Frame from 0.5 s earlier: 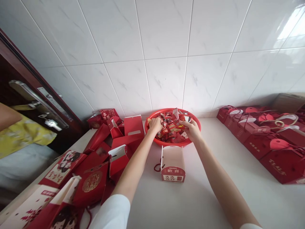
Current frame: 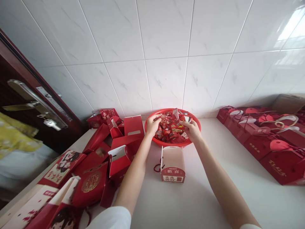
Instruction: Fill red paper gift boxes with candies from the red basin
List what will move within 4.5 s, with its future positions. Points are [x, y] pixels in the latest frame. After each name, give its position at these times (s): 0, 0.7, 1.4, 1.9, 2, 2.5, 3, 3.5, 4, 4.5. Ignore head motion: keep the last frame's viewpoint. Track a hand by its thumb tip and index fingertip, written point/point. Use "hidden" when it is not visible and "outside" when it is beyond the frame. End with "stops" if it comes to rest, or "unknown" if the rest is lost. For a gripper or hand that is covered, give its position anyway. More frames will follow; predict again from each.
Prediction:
small red gift box with white label: [173, 165] [173, 165] [173, 165] [173, 165] [173, 165] [173, 165] [173, 165] [173, 167] [172, 172] [174, 172]
handful of wrapped candies: [186, 120] [185, 122] [187, 121] [190, 121] [191, 121] [191, 121] [190, 121] [193, 129] [181, 149] [181, 147]
left hand: [161, 119]/[163, 115] [166, 123]/[167, 119] [173, 121]/[171, 117] [161, 117]/[165, 116] [162, 122]/[165, 121] [166, 127]/[163, 127] [166, 122]/[168, 121] [171, 153]/[176, 148] [162, 157]/[167, 158] [161, 155]/[168, 158]
right hand: [179, 121]/[181, 119] [177, 125]/[177, 122] [179, 122]/[180, 118] [183, 119]/[185, 117] [183, 119]/[186, 116] [183, 119]/[185, 117] [183, 121]/[183, 118] [185, 135]/[184, 126] [178, 157]/[172, 153] [173, 153]/[172, 146]

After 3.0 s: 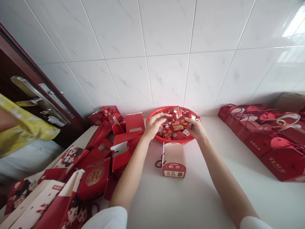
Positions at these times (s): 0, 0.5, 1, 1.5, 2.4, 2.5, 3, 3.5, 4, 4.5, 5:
small red gift box with white label: [174, 161] [174, 162] [173, 167] [175, 167] [174, 168] [174, 169] [173, 169] [174, 165] [177, 167] [174, 166] [175, 166]
handful of wrapped candies: [191, 118] [194, 126] [182, 145] [182, 142] [175, 150] [173, 153] [172, 161] [174, 165] hidden hidden hidden
left hand: [168, 118]/[169, 118] [172, 149]/[177, 144] [163, 152]/[168, 154] [162, 151]/[169, 153] [169, 171]/[168, 157] [169, 171]/[170, 154] [168, 170]/[165, 155] [171, 168]/[173, 149] [183, 165]/[178, 161] [172, 162]/[167, 152] [175, 163]/[172, 159]
right hand: [184, 117]/[184, 115] [186, 131]/[185, 122] [178, 152]/[173, 149] [174, 148]/[173, 141] [174, 149]/[176, 147] [172, 153]/[174, 149] [175, 157]/[175, 165] [186, 159]/[181, 154] [180, 161]/[178, 154] [183, 158]/[182, 157] [187, 149]/[183, 152]

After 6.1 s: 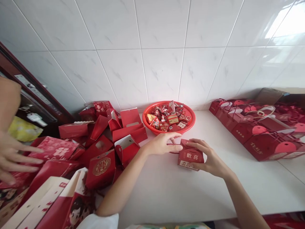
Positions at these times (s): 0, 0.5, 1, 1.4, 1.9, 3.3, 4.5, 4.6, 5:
small red gift box with white label: [191, 155] [200, 150] [198, 149] [201, 150] outside hidden hidden hidden hidden
small red gift box with cord handle: [127, 150] [127, 150] [127, 150] [127, 150] [127, 150] [133, 157] [172, 152] [172, 151] [170, 154]
left hand: [183, 148]/[181, 136] [199, 163]/[198, 150] [197, 155]/[197, 141] [198, 158]/[198, 144] [204, 178]/[208, 171] [142, 142]/[143, 137] [164, 160]/[164, 166] [167, 163]/[162, 165] [162, 151]/[168, 144]
right hand: [189, 163]/[184, 144] [205, 157]/[209, 139] [195, 152]/[200, 137] [198, 154]/[197, 142] outside [249, 123]/[249, 114] [187, 153]/[172, 145] [184, 153]/[174, 143] [175, 169]/[176, 151]

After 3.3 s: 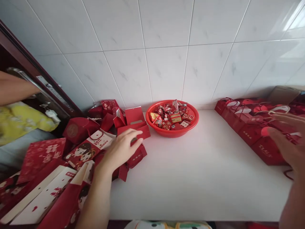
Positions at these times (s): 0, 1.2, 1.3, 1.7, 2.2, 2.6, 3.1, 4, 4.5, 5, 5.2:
small red gift box with cord handle: [135, 153] [173, 151] [173, 149] [171, 153] [170, 154] [171, 153] stops
left hand: [143, 139]/[145, 134] [165, 157]/[164, 163] [168, 160]/[162, 162] [163, 149]/[169, 142] [163, 160]/[166, 139] [166, 150]/[167, 138] [164, 115]/[166, 113] [162, 112]/[164, 114] [160, 109]/[163, 109] [170, 105]/[172, 104] [169, 101]/[172, 101]
right hand: [255, 123]/[256, 113] [188, 152]/[173, 144] [185, 152]/[175, 142] [175, 167]/[177, 149] [181, 161]/[181, 148] [184, 150]/[181, 141] [167, 123]/[169, 122] [182, 107]/[182, 108] [180, 110]/[183, 109] [176, 109]/[176, 109] [182, 106]/[184, 106]

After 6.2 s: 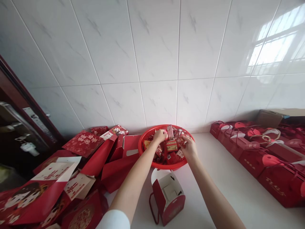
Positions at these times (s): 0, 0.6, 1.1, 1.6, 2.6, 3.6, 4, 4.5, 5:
handful of red wrapped candies: [182, 141] [180, 141] [182, 141] [192, 136] [187, 137] [192, 136] stops
left hand: [168, 135]/[165, 137] [169, 132]/[168, 128] [168, 134]/[170, 130] [174, 145]/[179, 141] [179, 134]/[181, 136] [172, 140]/[175, 138] [169, 138]/[172, 137] [179, 152]/[180, 151] [177, 148]/[180, 143]
right hand: [181, 136]/[184, 136] [179, 135]/[181, 134] [180, 135]/[180, 133] [193, 132]/[194, 132] [186, 132]/[187, 132] [193, 132]/[196, 131] stops

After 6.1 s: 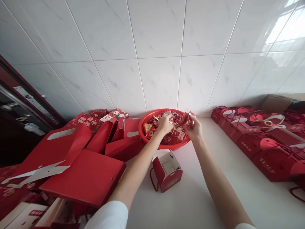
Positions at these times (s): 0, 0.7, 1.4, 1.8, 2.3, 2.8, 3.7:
handful of red wrapped candies: [189, 120] [190, 120] [189, 120] [177, 123] [167, 149] [172, 155] [160, 162]
left hand: [173, 125]/[177, 120] [174, 132]/[179, 129] [172, 114]/[173, 115] [159, 117]/[158, 112] [158, 138]/[162, 137] [150, 153]/[146, 158] [146, 153]/[147, 161]
right hand: [188, 116]/[190, 116] [189, 115]/[191, 116] [186, 115]/[188, 116] [175, 120]/[174, 118] [161, 153]/[165, 154] [168, 155]/[176, 155] [162, 159]/[171, 164]

